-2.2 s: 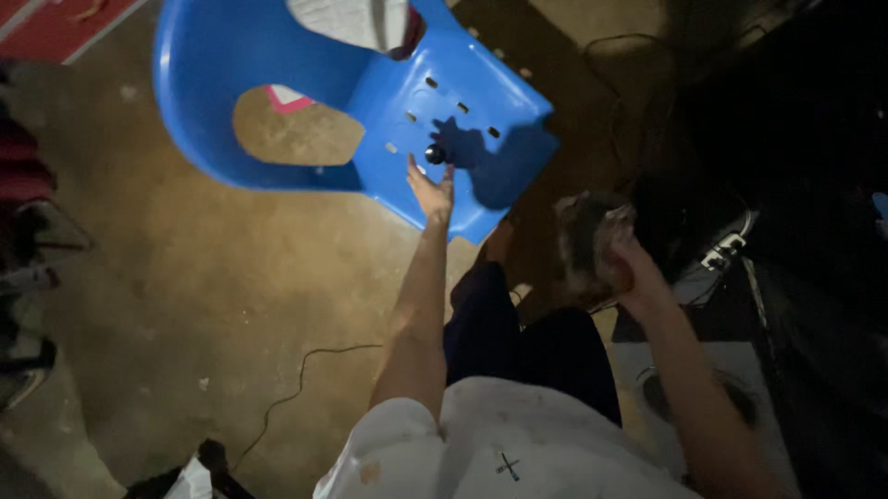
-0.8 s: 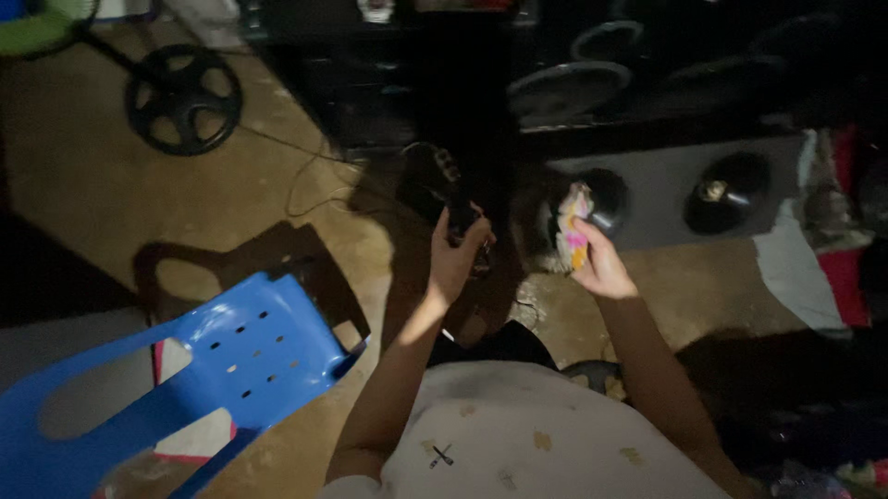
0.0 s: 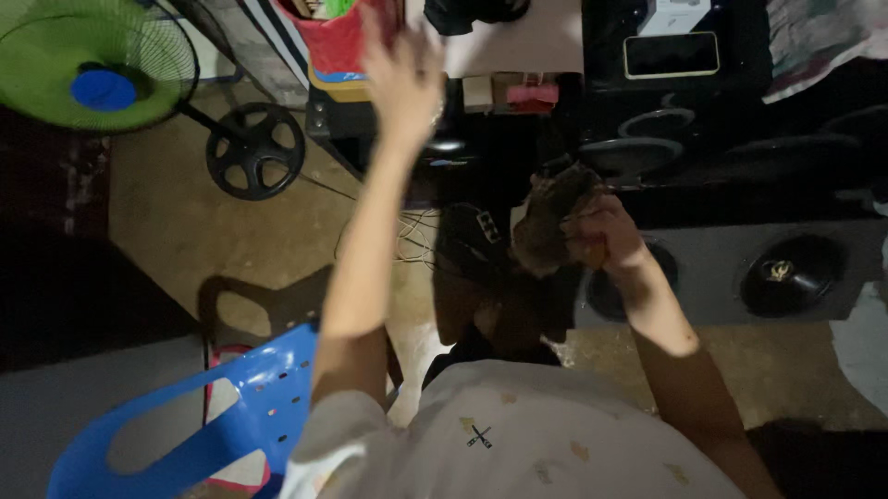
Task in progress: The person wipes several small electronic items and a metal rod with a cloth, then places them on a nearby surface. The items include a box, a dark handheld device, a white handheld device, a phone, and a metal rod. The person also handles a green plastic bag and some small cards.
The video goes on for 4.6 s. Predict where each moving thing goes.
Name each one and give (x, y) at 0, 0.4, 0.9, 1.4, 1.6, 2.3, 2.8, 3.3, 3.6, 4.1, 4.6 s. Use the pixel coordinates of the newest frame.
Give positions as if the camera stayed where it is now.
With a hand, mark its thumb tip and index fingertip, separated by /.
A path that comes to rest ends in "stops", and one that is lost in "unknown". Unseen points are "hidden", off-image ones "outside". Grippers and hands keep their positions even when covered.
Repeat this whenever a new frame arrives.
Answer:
dark spray bottle: (552, 150) (592, 174) (837, 217) outside outside outside outside outside outside outside outside
crumpled multicolored cloth: (558, 222) (590, 231) (735, 249) outside outside outside outside outside outside outside outside
green plastic bag: (337, 7) outside (791, 50) outside outside outside outside outside outside outside outside
left hand: (440, 73)/(409, 44) outside (710, 49)/outside outside outside outside outside outside outside outside outside
right hand: (584, 223)/(591, 220) (614, 235)/(618, 231) (766, 259)/(769, 243) outside outside outside outside outside outside outside outside

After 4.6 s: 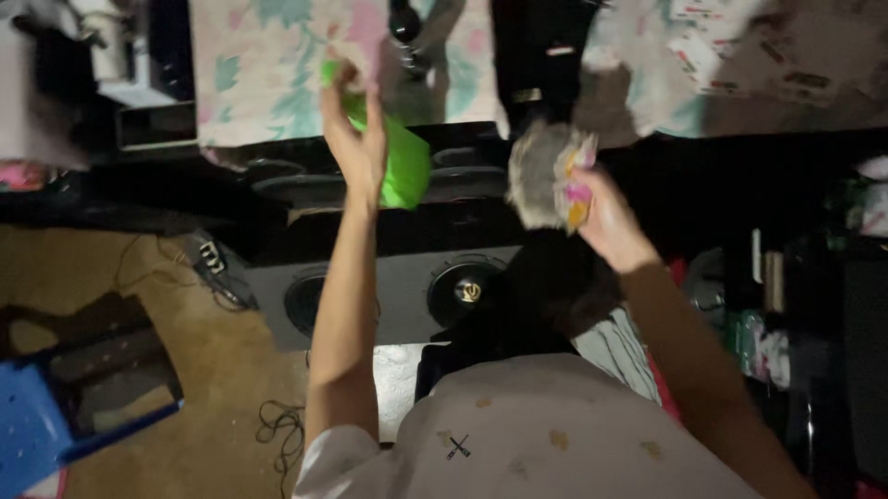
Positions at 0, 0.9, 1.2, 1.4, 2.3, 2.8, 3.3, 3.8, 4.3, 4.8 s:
crumpled multicolored cloth: (551, 176) (475, 59) stops
green plastic bag: (390, 150) (456, 224) (571, 217) (608, 214) (713, 172) (685, 213) (695, 225) (686, 198) (773, 146) (791, 168)
small stack of white printed cards: (817, 58) (817, 58) (817, 58) (817, 58) (817, 58) (817, 58) (817, 58) (817, 58) (817, 58) (802, 29)
left hand: (379, 87)/(350, 64) (456, 196)/(465, 173) (502, 201)/(501, 171) (551, 185)/(548, 196) (680, 236)/(650, 209) (583, 218)/(592, 202) (612, 231)/(630, 202) (614, 222)/(622, 180) (686, 188)/(713, 156) (741, 174)/(748, 153)
right hand: (577, 171)/(564, 156) (480, 216)/(467, 198) (618, 174)/(606, 164) (669, 162)/(665, 139) (772, 161)/(773, 125) (786, 195)/(763, 184) (792, 241)/(775, 229) (768, 217)/(750, 178) (823, 81)/(838, 44) (832, 20)/outside

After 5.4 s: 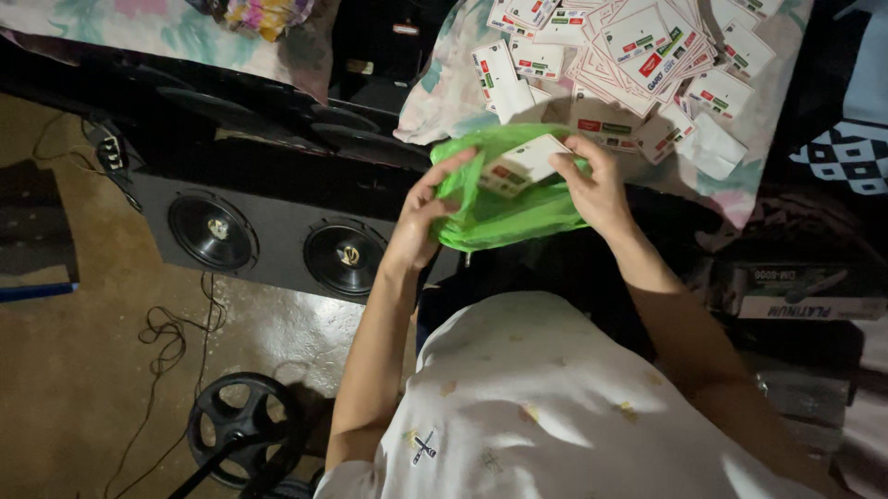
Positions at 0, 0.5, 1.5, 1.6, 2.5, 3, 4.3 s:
green plastic bag: (511, 189) (535, 200) (502, 89) (494, 88) (474, 85) (438, 46) (413, 10)
small stack of white printed cards: (527, 165) (514, 207) (534, 96) (529, 97) (490, 69) (434, 51) (412, 45)
white card with logos: (647, 46) (647, 46) (647, 46) (647, 46) (647, 46) (647, 46) (635, 30)
left hand: (458, 211)/(473, 153) (490, 212)/(502, 167) (555, 193)/(542, 134) (550, 199)/(528, 145) (439, 173)/(453, 121) (369, 103)/(361, 24) (423, 69)/(425, 1)
right hand: (550, 160)/(548, 156) (538, 189)/(531, 181) (532, 135)/(542, 109) (533, 132)/(538, 114) (522, 94)/(521, 81) (463, 48)/(483, 11) (616, 64)/(668, 12)

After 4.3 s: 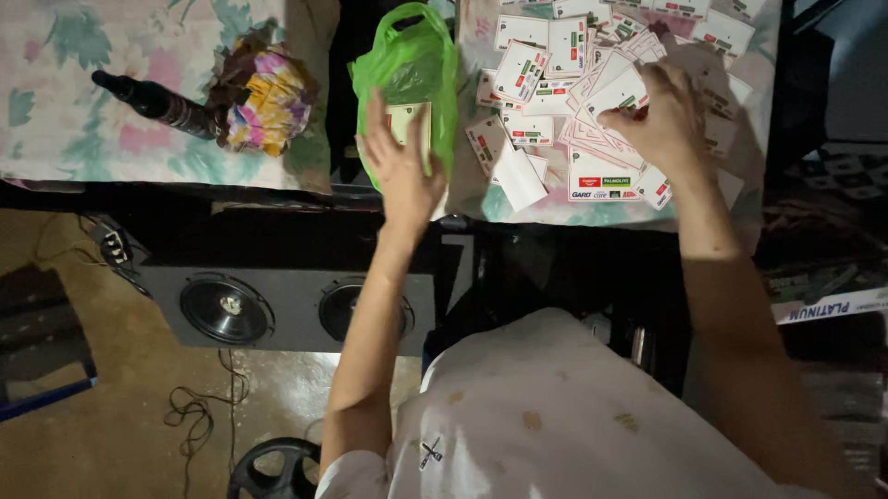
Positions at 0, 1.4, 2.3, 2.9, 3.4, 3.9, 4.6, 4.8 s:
white card with logos: (617, 94) (622, 102) (533, 138) (524, 150) (513, 122) (492, 133) (517, 158) (526, 124)
white card with logos: hidden hidden (639, 94) (597, 135) (591, 96) (543, 116) hidden hidden
left hand: (424, 158)/(418, 103) (562, 161)/(534, 110) (506, 152)/(480, 132) (504, 135)/(499, 123) (504, 160)/(465, 127) (502, 156)/(476, 137) (500, 168)/(495, 156) (494, 158)/(473, 134)
right hand: (604, 121)/(644, 68) (643, 101)/(662, 72) (658, 103)/(679, 80) (635, 88)/(627, 65) (614, 129)/(612, 121) (575, 154)/(576, 140) (537, 153)/(537, 145) (557, 133)/(559, 115)

